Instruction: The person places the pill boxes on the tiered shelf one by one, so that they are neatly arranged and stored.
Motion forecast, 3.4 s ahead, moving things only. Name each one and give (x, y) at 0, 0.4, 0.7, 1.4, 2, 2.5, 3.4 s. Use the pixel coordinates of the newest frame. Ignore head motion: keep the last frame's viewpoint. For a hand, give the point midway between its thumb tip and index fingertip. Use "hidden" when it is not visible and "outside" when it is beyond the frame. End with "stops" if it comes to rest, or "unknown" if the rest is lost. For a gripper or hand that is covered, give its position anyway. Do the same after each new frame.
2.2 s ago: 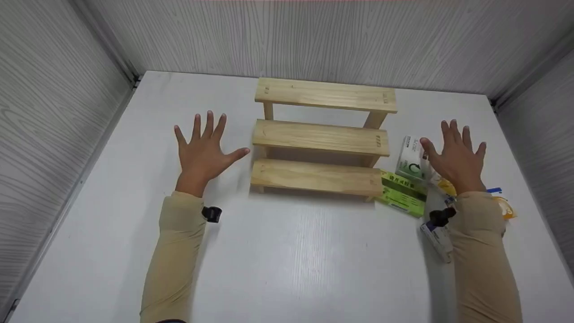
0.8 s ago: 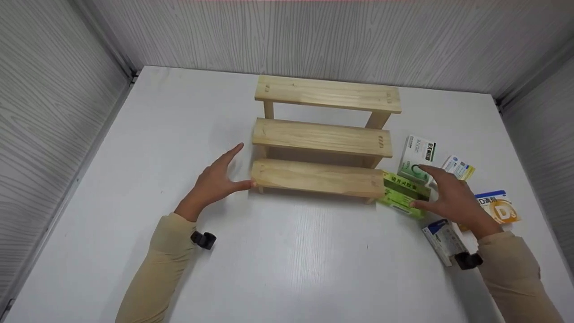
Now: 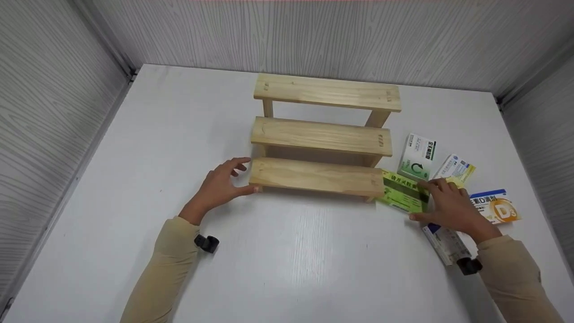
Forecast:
lime green medicine box: (402, 192) (403, 191) (404, 192) (417, 191) (451, 172) (452, 138) (376, 87)
right hand: (407, 195) (409, 195) (409, 195) (429, 192) (468, 179) (471, 148) (395, 93)

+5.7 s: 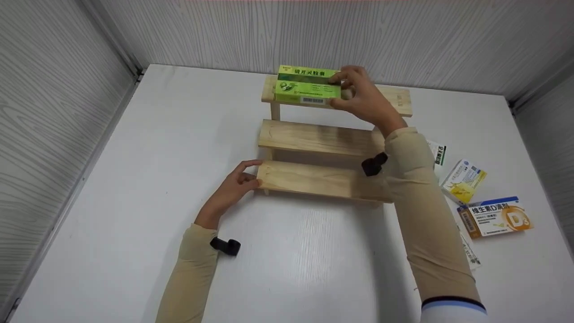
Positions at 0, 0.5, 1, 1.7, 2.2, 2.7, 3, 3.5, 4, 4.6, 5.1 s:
orange and white vitamin D3 box: (494, 217) (494, 217) (494, 217) (494, 217) (497, 220) (495, 220) (491, 220) (486, 221) (515, 209) (523, 161) (481, 119)
right hand: (324, 88) (376, 85) (452, 120) (507, 185) (509, 206) (509, 209) (498, 209) (498, 217) (529, 207) (540, 160) (497, 125)

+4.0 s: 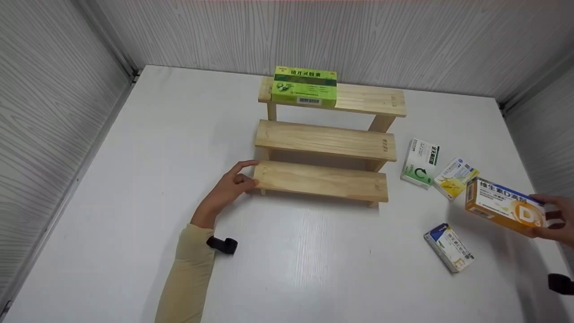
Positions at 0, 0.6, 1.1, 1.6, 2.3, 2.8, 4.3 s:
orange and white vitamin D3 box: (506, 206) (513, 159) (472, 118) (432, 100) (386, 94) (375, 92) (374, 93)
right hand: (520, 206) (529, 159) (488, 125) (451, 106) (404, 91) (392, 89) (465, 151)

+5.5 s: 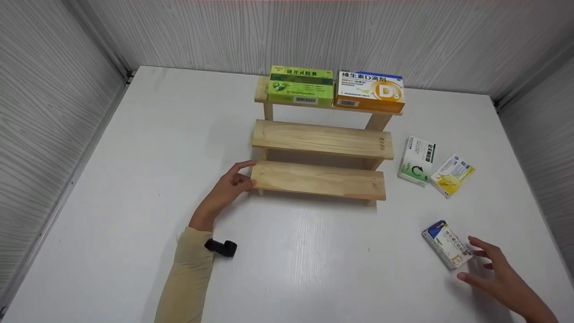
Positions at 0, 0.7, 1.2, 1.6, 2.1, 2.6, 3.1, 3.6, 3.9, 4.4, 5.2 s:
white and blue vitamin E box: (447, 244) (445, 244) (441, 241) (428, 225) (395, 204) (369, 175) (332, 149) (297, 143) (291, 139) (287, 135) (287, 135)
right hand: (457, 248) (450, 250) (449, 243) (438, 228) (406, 204) (382, 176) (345, 149) (311, 142) (304, 138) (299, 133) (351, 137)

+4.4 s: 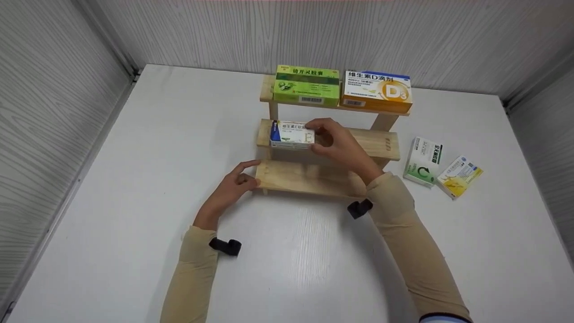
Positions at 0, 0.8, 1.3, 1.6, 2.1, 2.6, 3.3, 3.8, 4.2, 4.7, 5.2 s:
yellow and white medicine box: (459, 177) (459, 177) (459, 177) (459, 177) (459, 177) (458, 177) (458, 181) (452, 184) (462, 185) (458, 169) (429, 155)
right hand: (305, 133) (357, 137) (438, 130) (452, 137) (458, 154) (458, 165) (459, 176) (457, 180) (465, 179) (461, 167) (431, 153)

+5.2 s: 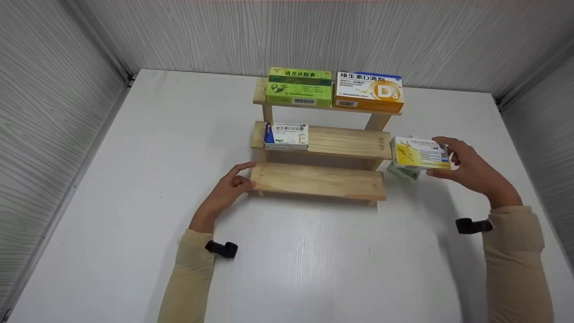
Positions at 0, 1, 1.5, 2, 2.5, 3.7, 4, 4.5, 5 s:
yellow and white medicine box: (422, 153) (361, 143) stops
white and green medicine box: (405, 170) (405, 170) (405, 170) (405, 170) (405, 170) (413, 160) (417, 161) (420, 162) (421, 164)
right hand: (425, 152) (367, 142) (364, 140) (399, 128) (423, 141) (406, 168) (410, 170) (407, 166) (419, 170)

